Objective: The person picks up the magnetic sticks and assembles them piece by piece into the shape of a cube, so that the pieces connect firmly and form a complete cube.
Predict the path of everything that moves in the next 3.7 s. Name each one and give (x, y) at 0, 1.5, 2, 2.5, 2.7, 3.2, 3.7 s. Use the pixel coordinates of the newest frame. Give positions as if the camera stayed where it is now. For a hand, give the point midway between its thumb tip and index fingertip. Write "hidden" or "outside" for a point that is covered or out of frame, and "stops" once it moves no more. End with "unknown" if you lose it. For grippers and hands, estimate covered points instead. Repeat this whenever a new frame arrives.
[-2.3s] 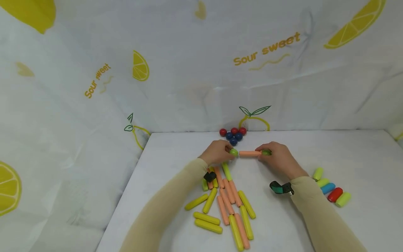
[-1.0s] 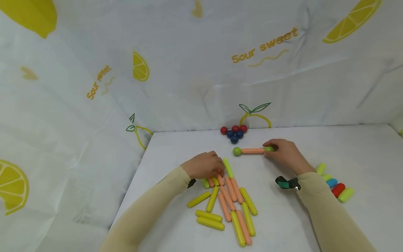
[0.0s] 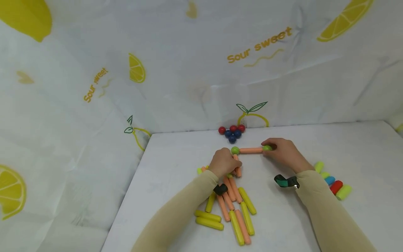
peach magnetic stick: (205, 169) (205, 169) (205, 169) (202, 181) (202, 182) (240, 173) (275, 166)
left hand: (243, 168) (222, 154) (216, 151) (212, 181) (213, 183) (247, 170) (274, 167)

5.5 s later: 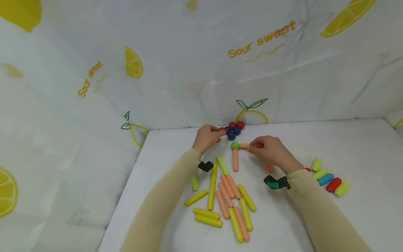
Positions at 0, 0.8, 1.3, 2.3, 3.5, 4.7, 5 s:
red magnetic ball: (222, 130) (235, 173) stops
red magnetic ball: (241, 125) (241, 125) (241, 125) (265, 146) (273, 176) stops
peach magnetic stick: (242, 223) (242, 223) (242, 223) (242, 223) (242, 223) (241, 227) (255, 204)
left hand: (228, 136) (241, 178) (241, 177) (260, 166) (257, 166) (244, 223) (257, 203)
right hand: (254, 150) (243, 160) (255, 137) (270, 151) (278, 168) (279, 164) (279, 164)

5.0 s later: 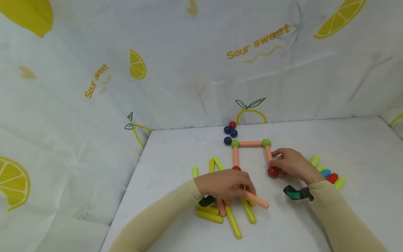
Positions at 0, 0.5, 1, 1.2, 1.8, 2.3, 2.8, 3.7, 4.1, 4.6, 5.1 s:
peach magnetic stick: (254, 199) (258, 170) (256, 171) stops
long lime magnetic stick: (195, 173) (195, 173) (195, 173) (195, 173) (195, 173) (195, 173) (195, 173) (188, 181) (221, 155) (230, 154) (230, 165)
short lime magnetic stick: (339, 183) (339, 183) (339, 183) (339, 183) (339, 183) (339, 183) (338, 187) (277, 168) (251, 166) stops
left hand: (256, 198) (261, 171) (258, 172) (259, 172) (227, 172) (221, 167) (227, 172) (202, 180) (231, 154) (239, 153) (241, 167)
right hand: (277, 161) (277, 161) (277, 161) (276, 161) (311, 163) (340, 174) (346, 190) (282, 172) (256, 171) stops

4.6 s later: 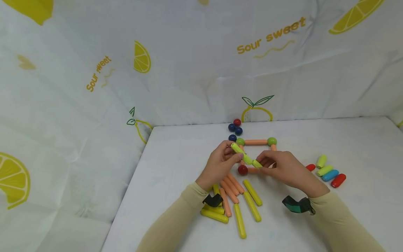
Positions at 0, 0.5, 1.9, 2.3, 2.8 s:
long lime magnetic stick: (241, 153) (239, 164) (258, 154) (259, 154) (253, 153)
short lime magnetic stick: (257, 165) (257, 165) (269, 162) stops
left hand: (246, 152) (248, 166) (264, 156) (263, 155) unknown
right hand: (262, 169) (261, 169) (273, 163) (276, 162) unknown

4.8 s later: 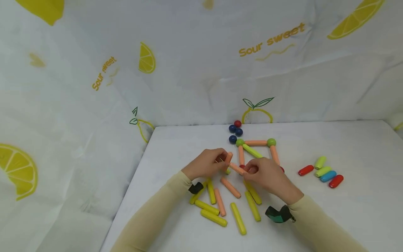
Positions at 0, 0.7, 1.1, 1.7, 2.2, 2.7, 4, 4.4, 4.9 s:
peach magnetic stick: (228, 159) (240, 134) stops
peach magnetic stick: (239, 169) (273, 133) stops
peach magnetic stick: (230, 188) (230, 188) (230, 188) (230, 188) (230, 188) (226, 186) (280, 160) (282, 160) (283, 162)
peach magnetic stick: (220, 202) (220, 202) (220, 202) (220, 202) (220, 202) (222, 207) (244, 161) stops
left hand: (235, 161) (247, 135) (247, 138) (246, 137) (232, 173) (228, 205) (250, 165) stops
right hand: (250, 176) (276, 136) (276, 138) (276, 139) (265, 156) (232, 188) (282, 163) stops

